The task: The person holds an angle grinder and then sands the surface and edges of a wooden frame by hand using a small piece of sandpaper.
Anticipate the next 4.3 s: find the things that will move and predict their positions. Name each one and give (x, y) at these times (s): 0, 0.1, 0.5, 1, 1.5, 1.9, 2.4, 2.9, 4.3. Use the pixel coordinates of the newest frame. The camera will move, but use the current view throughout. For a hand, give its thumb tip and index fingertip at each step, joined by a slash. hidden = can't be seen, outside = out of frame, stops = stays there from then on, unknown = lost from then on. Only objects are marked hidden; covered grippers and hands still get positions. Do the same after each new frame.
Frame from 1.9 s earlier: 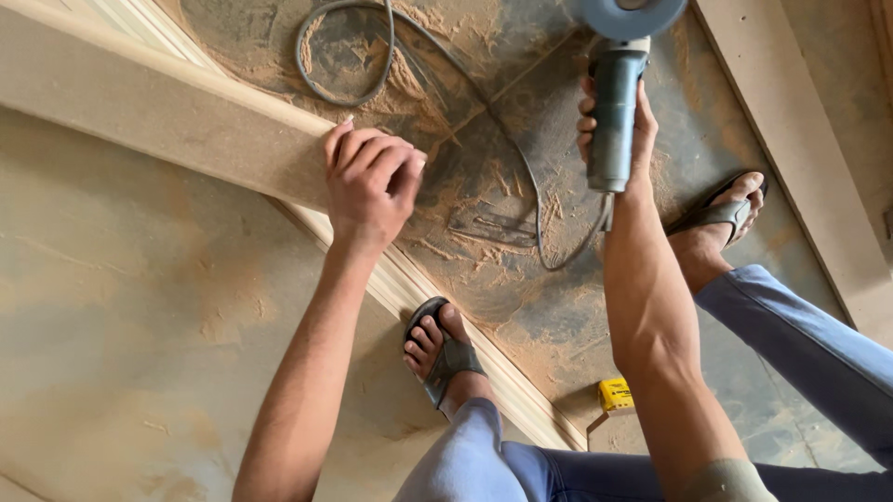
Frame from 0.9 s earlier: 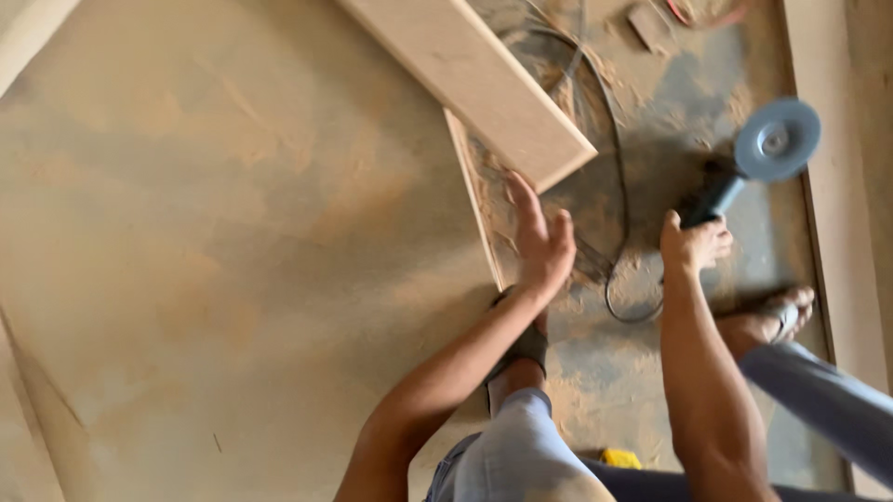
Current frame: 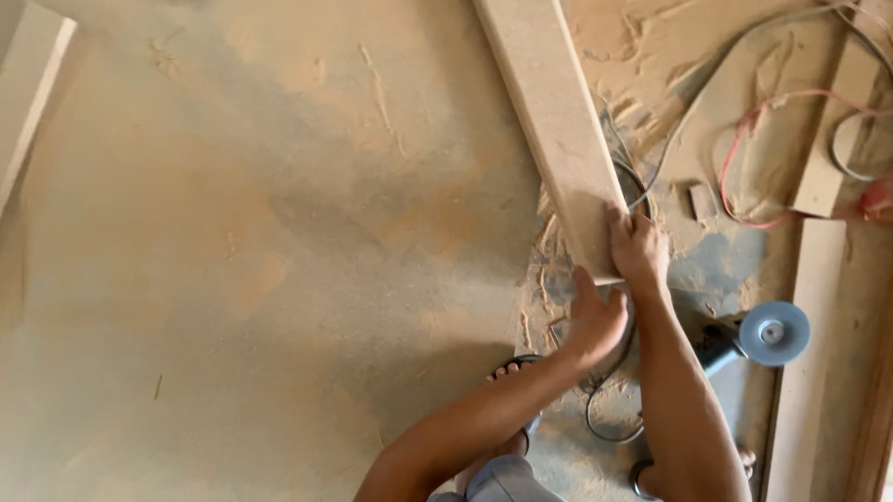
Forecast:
L-shaped wooden frame piece: (553, 125) (549, 125) (552, 132) (599, 115) (583, 111) (571, 157) (573, 211) (583, 204) (585, 195)
small brown piece of sandpaper: (702, 202) (702, 202) (702, 202) (702, 202) (720, 188) (733, 207) (660, 292) (620, 300) (628, 279)
left hand: (619, 284)/(576, 266) (621, 303)/(582, 283) (631, 310)/(583, 283) (617, 251)/(582, 195) (604, 147)/(607, 101) (582, 155)/(594, 113) (581, 163)/(584, 126) (577, 172)/(575, 135) (556, 167)/(566, 130)
right hand: (611, 205)/(624, 227) (614, 205)/(626, 230) (611, 225)/(618, 246) (695, 246)/(690, 250) (739, 194)/(756, 192) (757, 207)/(765, 212) (684, 293)/(696, 294) (627, 333)/(648, 297) (617, 297)/(648, 257)

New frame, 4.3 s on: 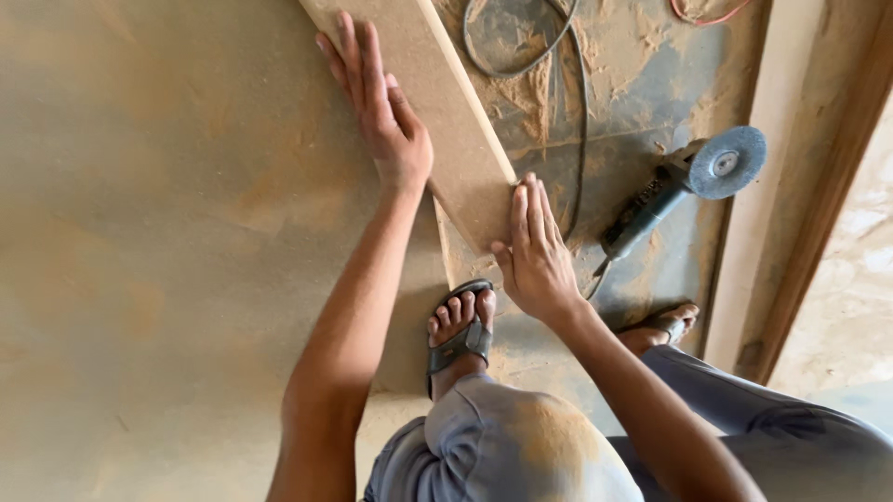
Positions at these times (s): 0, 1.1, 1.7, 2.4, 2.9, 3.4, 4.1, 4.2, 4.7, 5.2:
L-shaped wooden frame piece: (426, 112) (427, 85) (421, 74) (431, 88) (435, 76) (440, 95) (450, 106) (444, 99) (438, 86) (433, 76)
small brown piece of sandpaper: (520, 185) hidden hidden hidden (481, 112) (523, 203) (546, 248) (578, 229) (528, 196) (524, 193)
left hand: (379, 80)/(367, 26) (385, 78)/(373, 26) (390, 69)/(379, 13) (389, 72)/(376, 16) (389, 68)/(379, 16) (388, 67)/(376, 5) (384, 66)/(376, 6) (385, 68)/(377, 8) (384, 61)/(372, 0) (388, 69)/(376, 9)
right hand: (491, 232)/(518, 175) (476, 200)/(508, 137) (460, 165)/(491, 101) (485, 196)/(517, 139) (467, 181)/(500, 124) (508, 260)/(537, 202) (569, 273)/(570, 239) (594, 259)/(606, 223) (531, 240)/(553, 185) (481, 186)/(512, 132)

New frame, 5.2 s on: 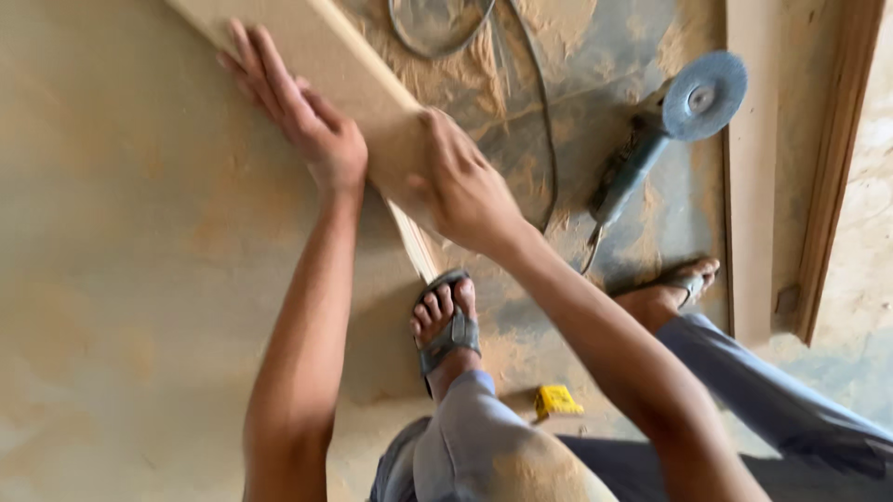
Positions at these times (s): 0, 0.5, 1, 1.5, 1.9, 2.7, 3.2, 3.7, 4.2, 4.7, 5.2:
L-shaped wooden frame piece: (342, 84) (356, 95) (352, 99) (362, 106) (353, 108) (365, 98) (366, 102) (313, 51) (315, 45) (299, 27) (266, 8)
small brown piece of sandpaper: (484, 174) (479, 171) (473, 168) (549, 184) (413, 126) (503, 202) (550, 172) (509, 152) (460, 128) (398, 97) outside
left hand: (296, 88)/(257, 35) (293, 90)/(247, 36) (285, 86)/(243, 32) (279, 89)/(241, 41) (279, 87)/(239, 43) (285, 80)/(242, 22) (282, 80)/(239, 28) (285, 69)/(224, 38) (277, 64)/(240, 25) (272, 60)/(223, 26) (285, 68)/(239, 37)
right hand: (422, 181)/(439, 120) (451, 195)/(457, 139) (474, 204)/(474, 156) (569, 204)/(560, 174) (426, 201)/(438, 135) (518, 237)/(512, 194) (557, 185)/(563, 172) (349, 101)/(388, 23) (341, 75)/outside (371, 136)/(397, 47) (294, 42)/outside

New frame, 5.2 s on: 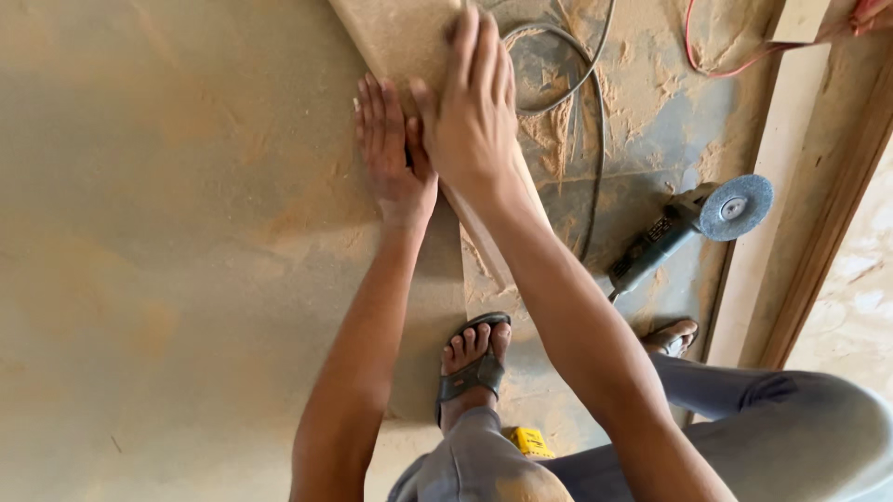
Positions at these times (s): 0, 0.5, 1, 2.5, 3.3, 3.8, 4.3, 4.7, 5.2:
L-shaped wooden frame piece: (416, 63) (430, 76) (422, 63) (409, 29) (460, 133) (452, 146) (447, 130) stops
small brown piece of sandpaper: (456, 28) hidden hidden (458, 24) hidden hidden (495, 184) (507, 203) (507, 210)
left hand: (410, 114)/(382, 76) (416, 116)/(385, 80) (410, 109)/(377, 74) (407, 103)/(374, 65) (403, 93)/(377, 53) (449, 189)/(442, 139) (437, 188)/(436, 140) stops
right hand: (434, 101)/(483, 37) (489, 203)/(527, 144) (459, 181)/(489, 133) (439, 110)/(491, 50) (493, 258)/(538, 201) (473, 262)/(523, 215) (473, 234)/(511, 192) (482, 255)/(518, 210) (480, 246)/(515, 201)

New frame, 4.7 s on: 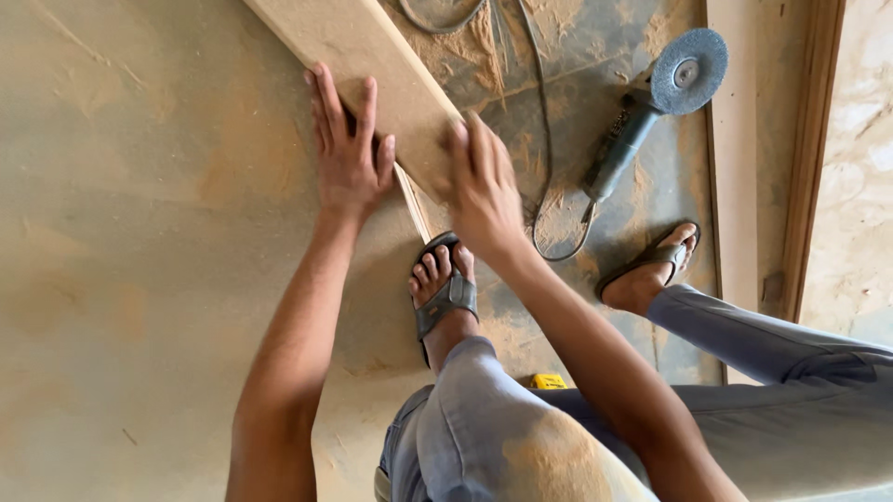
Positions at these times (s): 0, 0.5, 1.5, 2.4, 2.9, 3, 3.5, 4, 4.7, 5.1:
L-shaped wooden frame piece: (377, 77) (375, 78) outside outside outside outside outside outside outside outside
small brown piece of sandpaper: (458, 128) (460, 136) (468, 53) (508, 155) (481, 110) (480, 137) hidden hidden hidden hidden
left hand: (390, 125)/(367, 82) (390, 130)/(370, 79) (327, 91)/(285, 38) outside outside outside outside outside outside outside
right hand: (451, 190)/(470, 132) (446, 181)/(463, 123) (420, 136)/(477, 50) (433, 200)/(517, 137) (427, 165)/(490, 103) (442, 177)/(495, 126) outside outside outside outside

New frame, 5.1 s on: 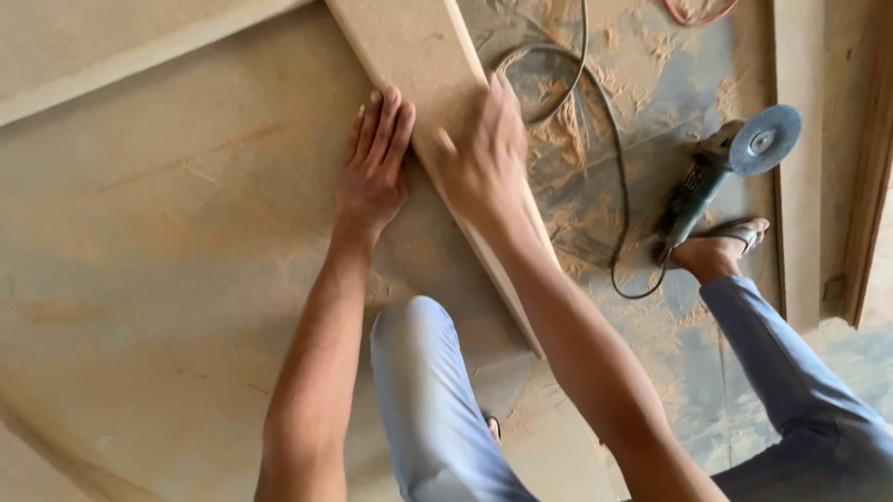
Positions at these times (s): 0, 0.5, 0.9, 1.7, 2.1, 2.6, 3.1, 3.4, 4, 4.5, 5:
L-shaped wooden frame piece: (412, 56) (396, 47) outside outside outside (407, 67) (354, 6) outside outside outside outside
small brown piece of sandpaper: hidden (459, 51) hidden hidden hidden hidden hidden (474, 143) hidden hidden hidden
left hand: (389, 148)/(408, 102) (396, 151)/(401, 108) (411, 161)/(411, 113) (406, 157)/(411, 108) (397, 150)/(411, 100) (390, 153)/(405, 108) (400, 181)/(412, 134) (391, 163)/(402, 121) (387, 167)/(366, 117) (331, 96)/(311, 41) outside
right hand: (444, 142)/(497, 90) (424, 106)/(477, 54) (424, 84)/(479, 32) (462, 181)/(498, 132) (482, 201)/(521, 157) (462, 203)/(510, 156) (387, 47)/outside (429, 154)/(483, 90) outside outside outside

